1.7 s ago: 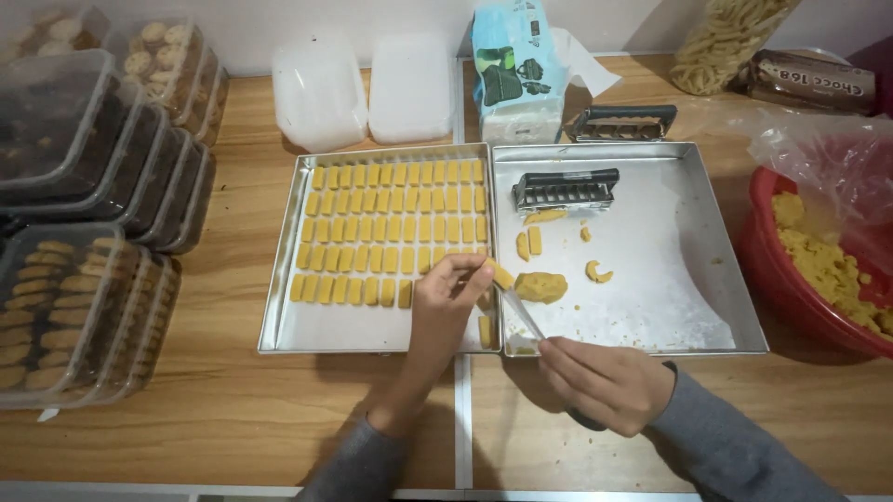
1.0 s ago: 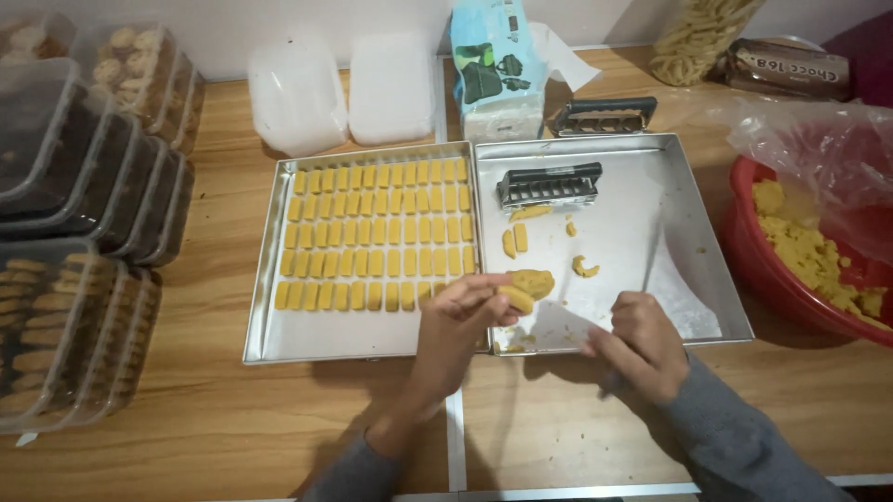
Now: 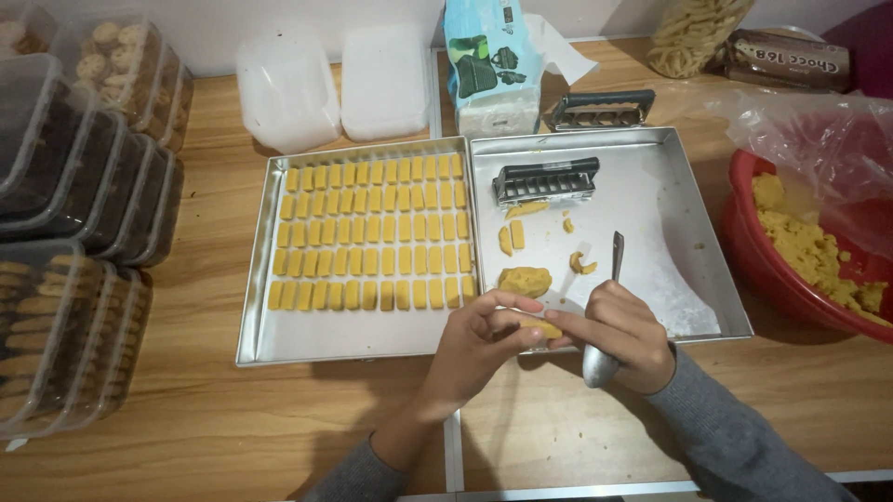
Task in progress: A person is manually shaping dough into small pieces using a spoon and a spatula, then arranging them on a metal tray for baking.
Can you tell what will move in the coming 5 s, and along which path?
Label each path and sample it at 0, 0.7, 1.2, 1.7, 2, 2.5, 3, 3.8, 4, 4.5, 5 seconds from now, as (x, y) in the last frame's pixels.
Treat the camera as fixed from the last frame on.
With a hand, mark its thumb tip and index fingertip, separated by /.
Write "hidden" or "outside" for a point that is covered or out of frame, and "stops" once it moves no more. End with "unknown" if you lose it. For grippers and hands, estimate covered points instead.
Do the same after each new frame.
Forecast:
metal spoon: (610, 310) (607, 324) (596, 327) (607, 323) (605, 325) (602, 326) (601, 329) (613, 319) stops
rectangular yellow dough piece: (541, 328) (528, 310) (524, 304) (536, 317) (541, 326) (543, 333) (530, 323) (446, 299) (444, 317) (449, 328) (452, 327)
left hand: (546, 333)/(541, 305) (529, 314)/(522, 295) (521, 305)/(515, 290) (534, 321)/(524, 301) (536, 320)/(532, 299) (538, 318)/(542, 298) (531, 326)/(531, 295) (443, 295)/(450, 291) (448, 305)/(448, 307) (444, 315)/(446, 320) (444, 316)/(446, 321)
right hand: (548, 331)/(549, 314) (535, 338)/(541, 298) (529, 337)/(534, 294) (549, 321)/(542, 294) (544, 331)/(531, 305) (544, 338)/(531, 319) (543, 346)/(533, 304) (555, 341)/(556, 295) (555, 341)/(557, 295) stops

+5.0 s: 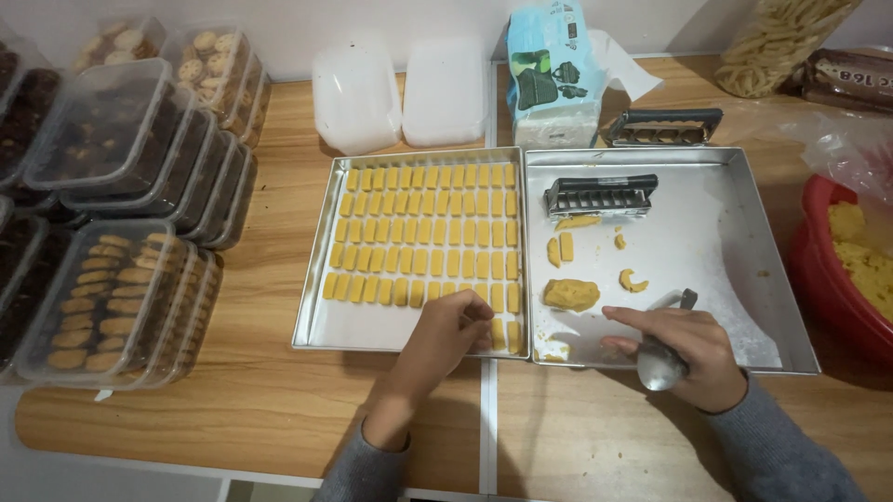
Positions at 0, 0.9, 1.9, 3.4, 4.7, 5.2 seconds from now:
metal spoon: (671, 340) (661, 290) (596, 321) (597, 294) (583, 336) (565, 355)
rectangular yellow dough piece: (567, 247) (567, 247) (567, 247) (565, 230) (501, 282) (501, 280)
left hand: (490, 321)/(492, 326) (561, 373)/(551, 348) (560, 356)/(565, 359) (546, 337)/(546, 361) (497, 281)/(489, 271) (514, 293)/(500, 271)
right hand: (607, 352)/(612, 310) (673, 295)/(643, 275) (593, 348)/(586, 318) (577, 350)/(584, 290) (603, 386)/(602, 372) (579, 398)/(578, 387)

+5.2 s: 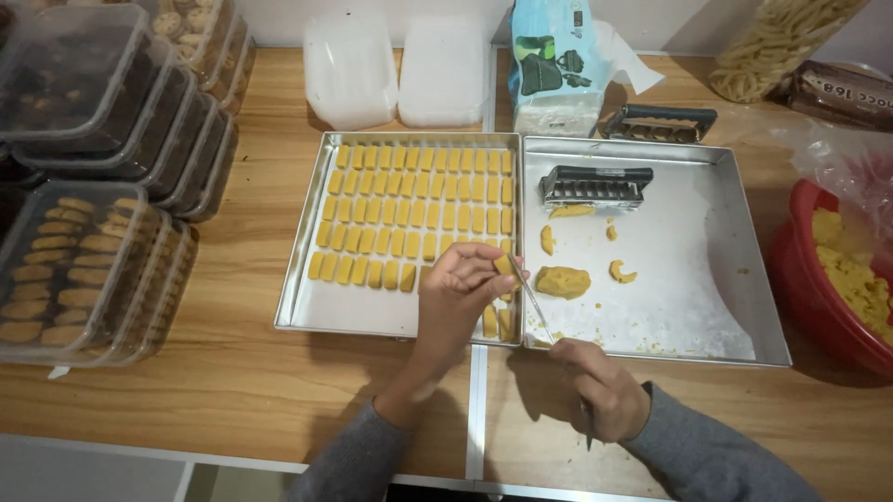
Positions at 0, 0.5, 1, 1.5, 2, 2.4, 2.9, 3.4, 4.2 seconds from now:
metal spoon: (555, 344) (600, 316) (615, 327) (620, 322) (621, 324) (621, 323) (635, 315) stops
rectangular yellow dough piece: (502, 265) (496, 261) (516, 293) (528, 300) (527, 301) (505, 292) (469, 323) stops
left hand: (515, 279)/(500, 256) (502, 269)/(500, 250) (517, 285)/(525, 278) (532, 309)/(541, 286) (525, 295)/(538, 272) (504, 295)/(507, 271) (468, 308)/(476, 311) (460, 309)/(463, 317) (455, 327)/(474, 316)
right hand: (568, 386)/(567, 376) (624, 332)/(616, 352) (640, 329)/(630, 337) (645, 326)/(638, 334) (642, 326)/(635, 338) (641, 328)/(633, 333) (654, 321)/(649, 322) (655, 320)/(650, 321) (657, 317)/(654, 316)

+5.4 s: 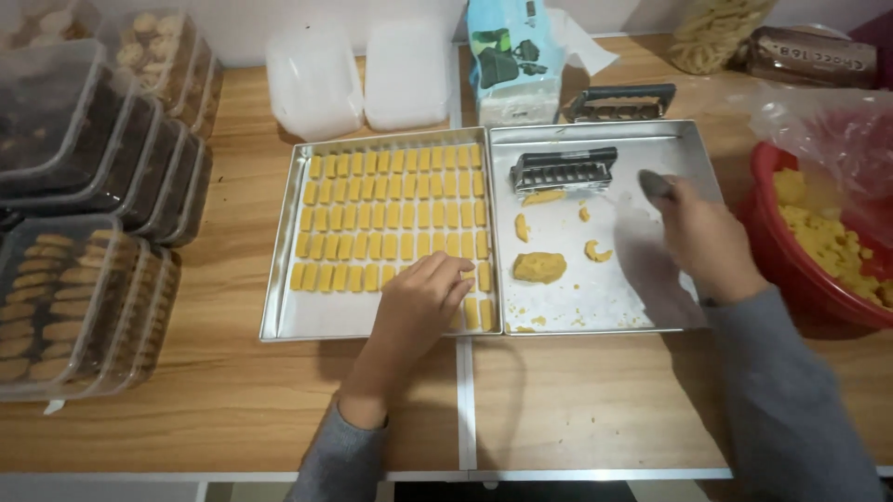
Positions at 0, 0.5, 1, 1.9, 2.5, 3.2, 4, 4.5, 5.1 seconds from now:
metal spoon: (681, 220) (654, 242) (659, 256) stops
left hand: (467, 276)/(465, 275) (461, 266)/(462, 261) (440, 255)/(447, 248) stops
right hand: (669, 206)/(665, 190) (654, 226)/(641, 204) (643, 233)/(643, 209) (675, 224)/(665, 197) (699, 232)/(670, 199) (704, 227)/(678, 192) (677, 205)/(669, 209) (692, 213)/(675, 217) (665, 211)/(665, 215)

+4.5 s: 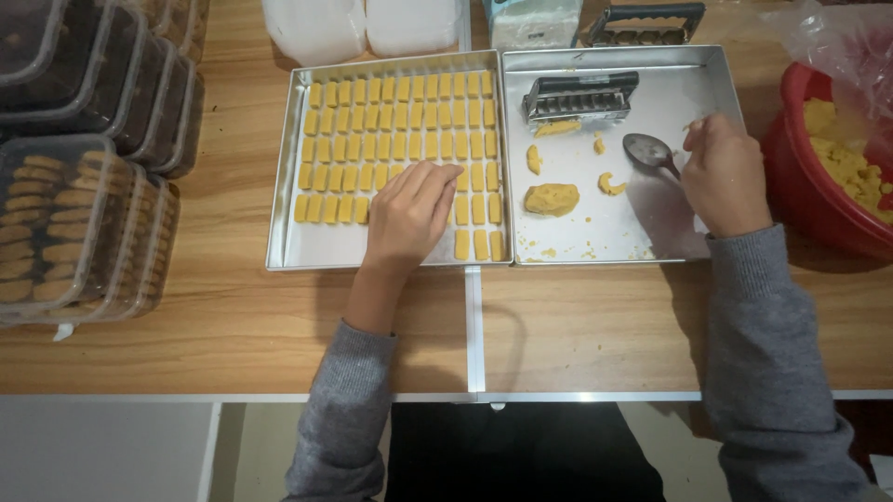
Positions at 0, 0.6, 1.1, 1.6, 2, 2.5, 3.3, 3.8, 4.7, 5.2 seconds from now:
lump of yellow dough: (551, 199) (551, 199) (551, 199) (551, 199) (551, 199) (551, 199) (551, 199) (547, 199) (540, 199) (543, 180)
left hand: (449, 176)/(457, 175) (450, 175)/(458, 174) (505, 215)/(504, 216) (544, 265)/(541, 259) (542, 262)/(539, 263) (541, 261)/(539, 263) (540, 260)/(538, 262) (541, 259)/(534, 263) (541, 255)/(536, 261) (531, 250)/(533, 259)
right hand: (709, 142)/(691, 147) (681, 140)/(680, 145) (609, 145)/(588, 133) (565, 137)/(565, 130) (563, 138)/(568, 127) (538, 151)/(548, 122) (546, 160)/(528, 159) (545, 215)/(532, 184) (541, 213)/(527, 199) (558, 208)/(539, 204)

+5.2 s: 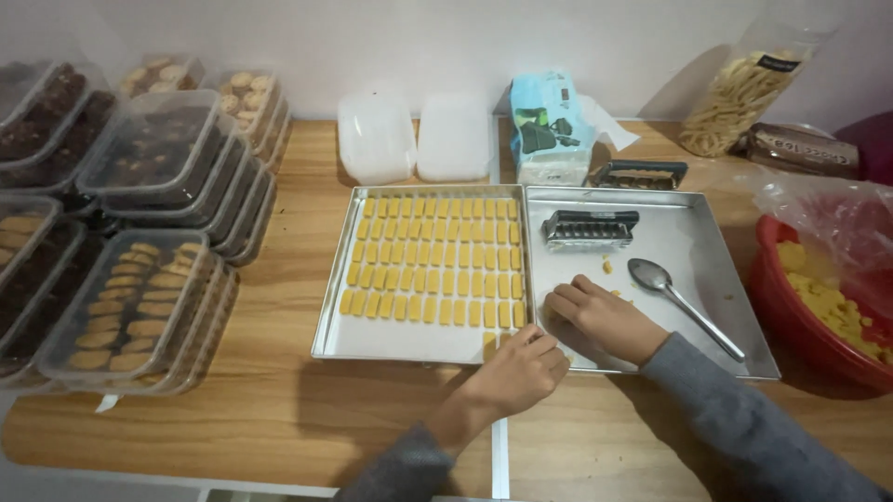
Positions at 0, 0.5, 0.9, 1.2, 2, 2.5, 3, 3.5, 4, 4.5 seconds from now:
lump of yellow dough: (560, 293) (563, 278) (572, 274) (572, 274) (570, 277) hidden hidden hidden hidden (574, 278)
left hand: (551, 355)/(553, 364) (559, 353)/(555, 365) (555, 356)/(561, 361) (553, 354)/(557, 363) (563, 367)/(563, 358) (571, 271)/(576, 254) (565, 275)/(572, 268) (565, 271)/(564, 270) (566, 278)/(566, 278) (565, 279)/(559, 278)
right hand: (573, 319)/(557, 314) (567, 287)/(550, 273) (627, 305)/(594, 259) (611, 295)/(600, 285) (588, 288)/(579, 259) (582, 283)/(577, 263) (593, 284)/(576, 259) (581, 283)/(577, 276) (592, 282)/(582, 274) (583, 280)/(578, 260)

